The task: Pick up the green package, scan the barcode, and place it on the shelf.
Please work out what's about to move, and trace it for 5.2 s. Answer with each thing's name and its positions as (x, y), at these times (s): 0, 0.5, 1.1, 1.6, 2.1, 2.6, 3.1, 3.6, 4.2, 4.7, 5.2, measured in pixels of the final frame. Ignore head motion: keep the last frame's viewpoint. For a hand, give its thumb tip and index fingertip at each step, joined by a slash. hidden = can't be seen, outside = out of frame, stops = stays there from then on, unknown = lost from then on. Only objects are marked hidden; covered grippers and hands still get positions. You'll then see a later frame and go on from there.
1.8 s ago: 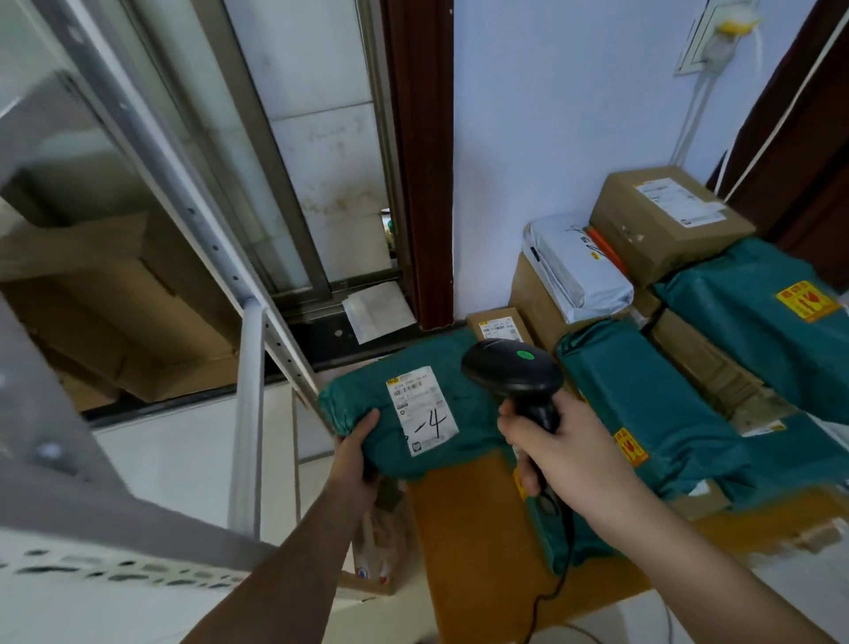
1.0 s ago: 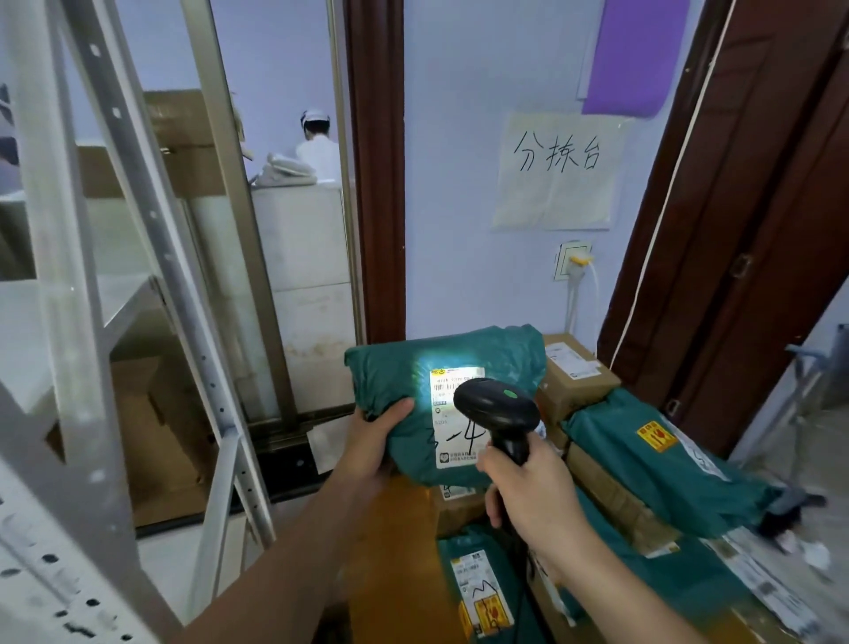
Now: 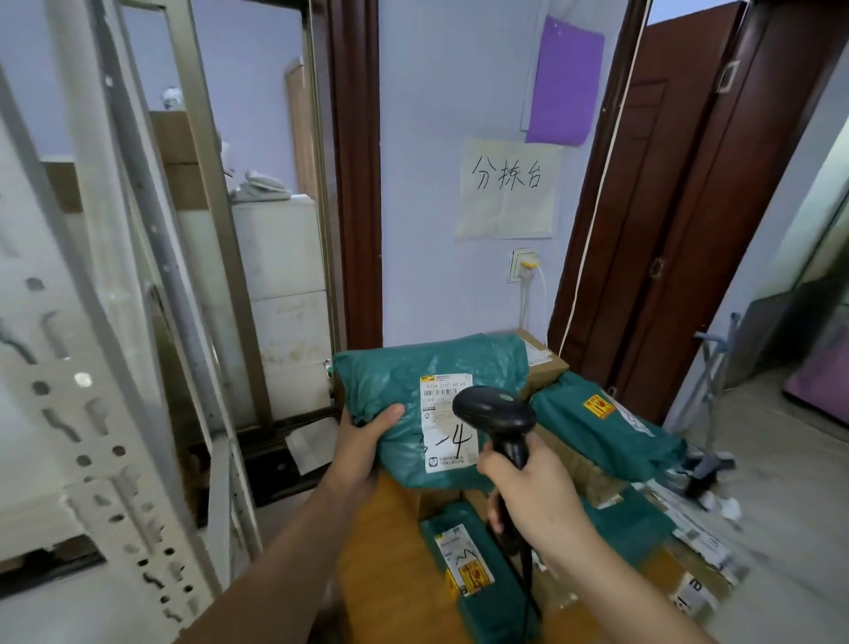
black handheld barcode scanner: (497, 417) (509, 509) outside hidden hidden hidden hidden hidden hidden hidden hidden
wide green plastic package marked 3-4: (431, 405) (408, 516) outside hidden hidden hidden hidden hidden hidden outside outside
left hand: (410, 414)/(393, 389) (387, 483)/(364, 448) outside unknown
right hand: (482, 458)/(486, 453) (491, 571)/(497, 566) outside unknown

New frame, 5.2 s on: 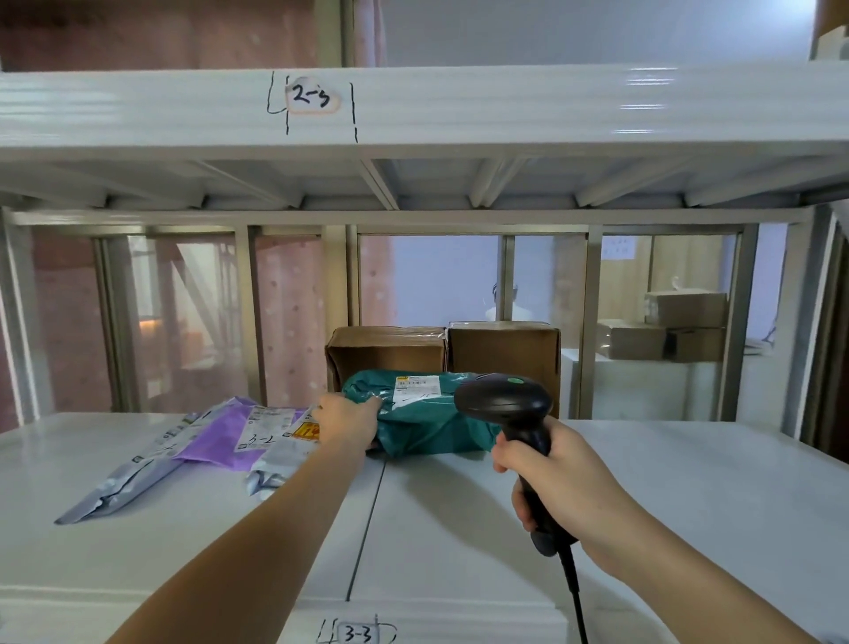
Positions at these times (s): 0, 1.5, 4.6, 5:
black handheld barcode scanner: (508, 405) hidden outside outside
wide green plastic package marked 3-4: (422, 413) (471, 410) stops
left hand: (381, 396)/(342, 401) outside unknown

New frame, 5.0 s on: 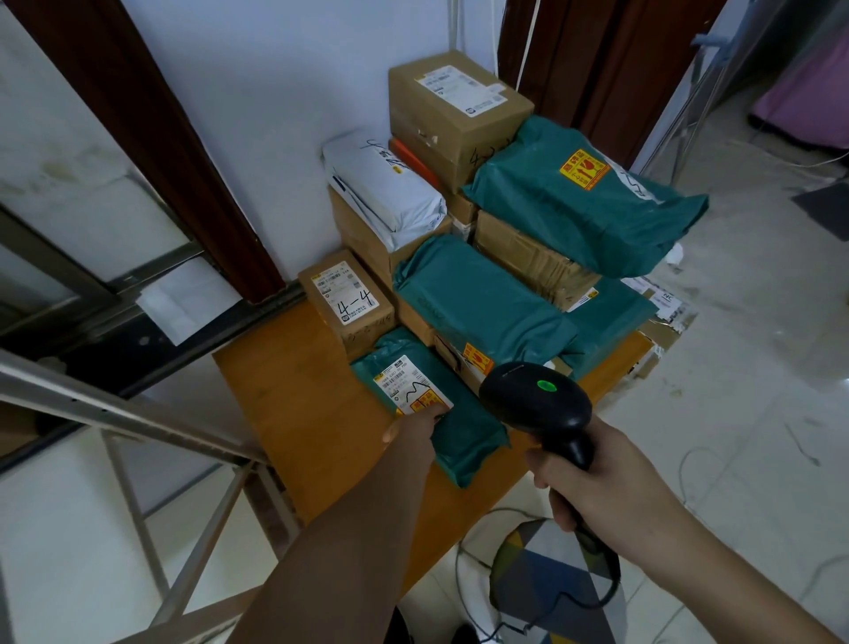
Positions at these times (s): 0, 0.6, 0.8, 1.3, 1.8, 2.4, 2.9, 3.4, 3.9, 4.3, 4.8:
black handheld barcode scanner: (540, 405) (531, 370) (531, 330) (583, 315) (594, 326) (509, 243) (487, 226) (439, 270) hidden hidden hidden
narrow green plastic package with white label and yellow sticker: (403, 409) (341, 420) (259, 482) hidden hidden hidden hidden hidden hidden hidden hidden
right hand: (528, 453)/(535, 449) (516, 439)/(530, 441) (508, 424)/(528, 432) (518, 472)/(541, 487) (506, 491)/(536, 521) (460, 371)/(472, 373) (438, 338)/(453, 332) (401, 388)/(429, 385) unknown

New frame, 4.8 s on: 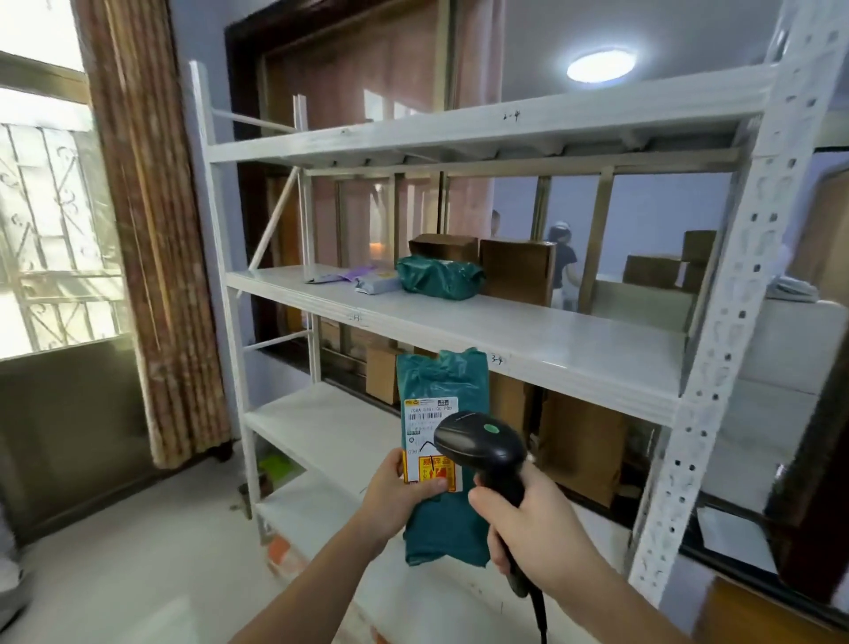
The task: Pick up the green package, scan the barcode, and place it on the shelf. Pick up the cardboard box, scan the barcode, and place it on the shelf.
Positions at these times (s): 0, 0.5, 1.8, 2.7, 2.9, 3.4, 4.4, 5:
black handheld barcode scanner: (484, 446) (370, 348) (297, 347) (345, 366) (345, 370) (339, 347) (384, 472) outside
narrow green plastic package with white label and yellow sticker: (444, 457) (347, 379) (295, 368) (336, 390) (339, 391) (308, 343) hidden hidden
left hand: (449, 484)/(427, 460) (352, 403)/(345, 390) (307, 403)/(308, 396) (349, 413)/(345, 411) (351, 407)/(347, 409) (374, 388)/(385, 380) (489, 549)/(528, 542) outside
right hand: (474, 488)/(475, 481) (362, 374)/(363, 368) (292, 361)/(292, 353) (340, 377)/(338, 372) (338, 380)/(338, 376) (331, 358)/(330, 353) (364, 487)/(362, 482) outside/(720, 640)

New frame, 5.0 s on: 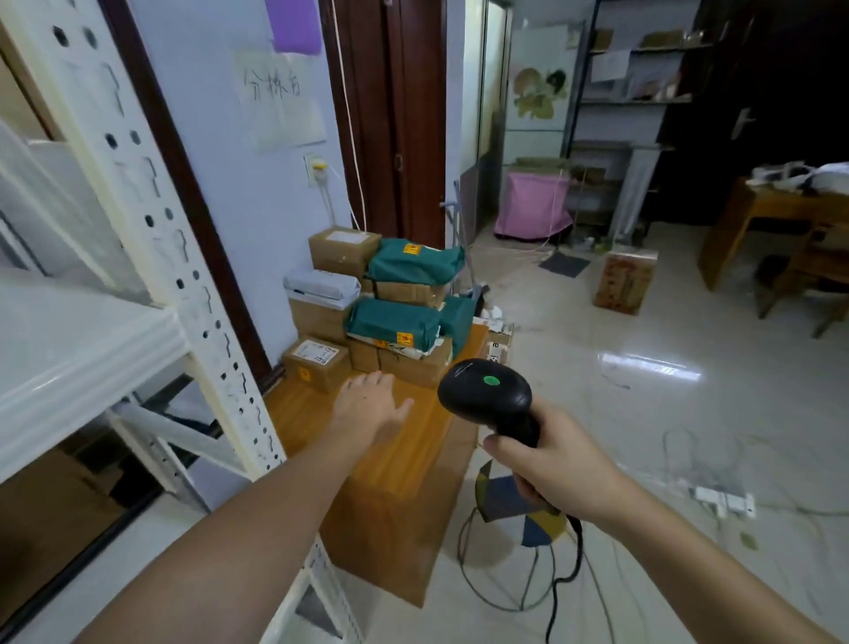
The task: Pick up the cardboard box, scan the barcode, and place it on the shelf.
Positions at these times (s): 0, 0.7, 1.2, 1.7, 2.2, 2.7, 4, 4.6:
black handheld barcode scanner: (488, 397) (414, 281) (372, 290) (379, 300) (366, 295) (362, 285) (442, 381) outside
small cardboard box marked 4-4: (317, 361) (317, 361) (317, 361) (324, 358) (338, 358) (342, 336) (366, 506) outside
left hand: (414, 395)/(390, 368) (367, 350)/(347, 337) (332, 346)/(304, 359) (339, 349)/(303, 375) (355, 358)/(313, 368) (363, 340)/(317, 344) (416, 483)/(345, 560) outside
right hand: (485, 438)/(481, 418) (417, 303)/(412, 291) (376, 309)/(371, 296) (381, 314)/(384, 311) (371, 309)/(372, 308) (366, 300)/(365, 296) (468, 398)/(469, 396) outside

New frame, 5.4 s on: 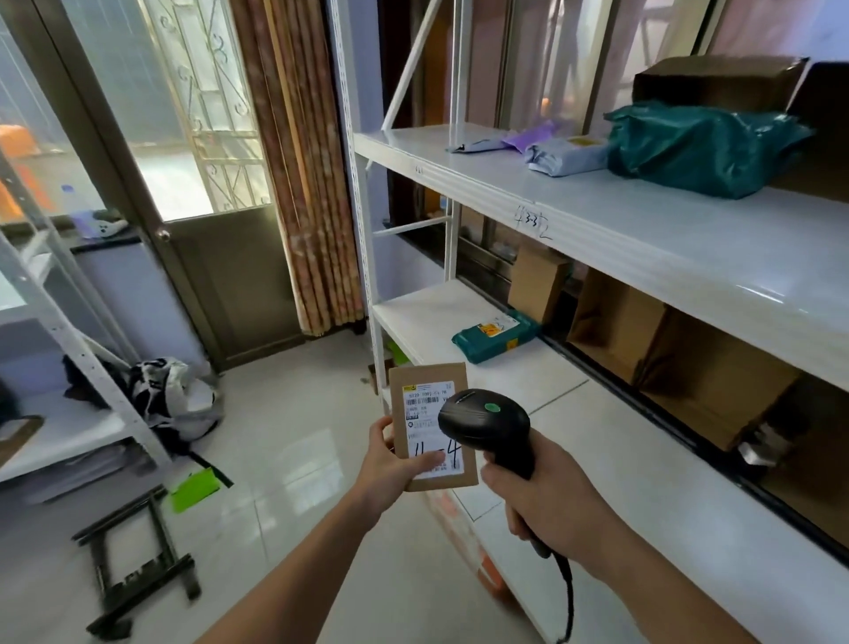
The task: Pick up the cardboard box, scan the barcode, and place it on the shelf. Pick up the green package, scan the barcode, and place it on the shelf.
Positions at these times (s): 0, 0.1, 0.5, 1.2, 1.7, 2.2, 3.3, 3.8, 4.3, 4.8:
black handheld barcode scanner: (488, 425) (483, 400) (441, 329) (510, 313) (511, 306) (507, 327) (685, 509) outside hidden hidden
small cardboard box marked 4-4: (432, 426) (430, 408) (420, 335) (487, 299) (486, 316) (499, 302) (529, 285) hidden hidden hidden
left hand: (443, 462)/(401, 420) (441, 443)/(400, 405) (436, 374)/(415, 350) (497, 353)/(494, 345) (491, 366)/(465, 373) (518, 345)/(514, 362) (702, 587)/(741, 596) outside unknown
right hand: (486, 467)/(484, 460) (481, 438)/(478, 432) (436, 353)/(432, 340) (499, 329)/(500, 325) (499, 318)/(500, 316) (493, 340)/(493, 335) (634, 507)/(652, 503) outside unknown

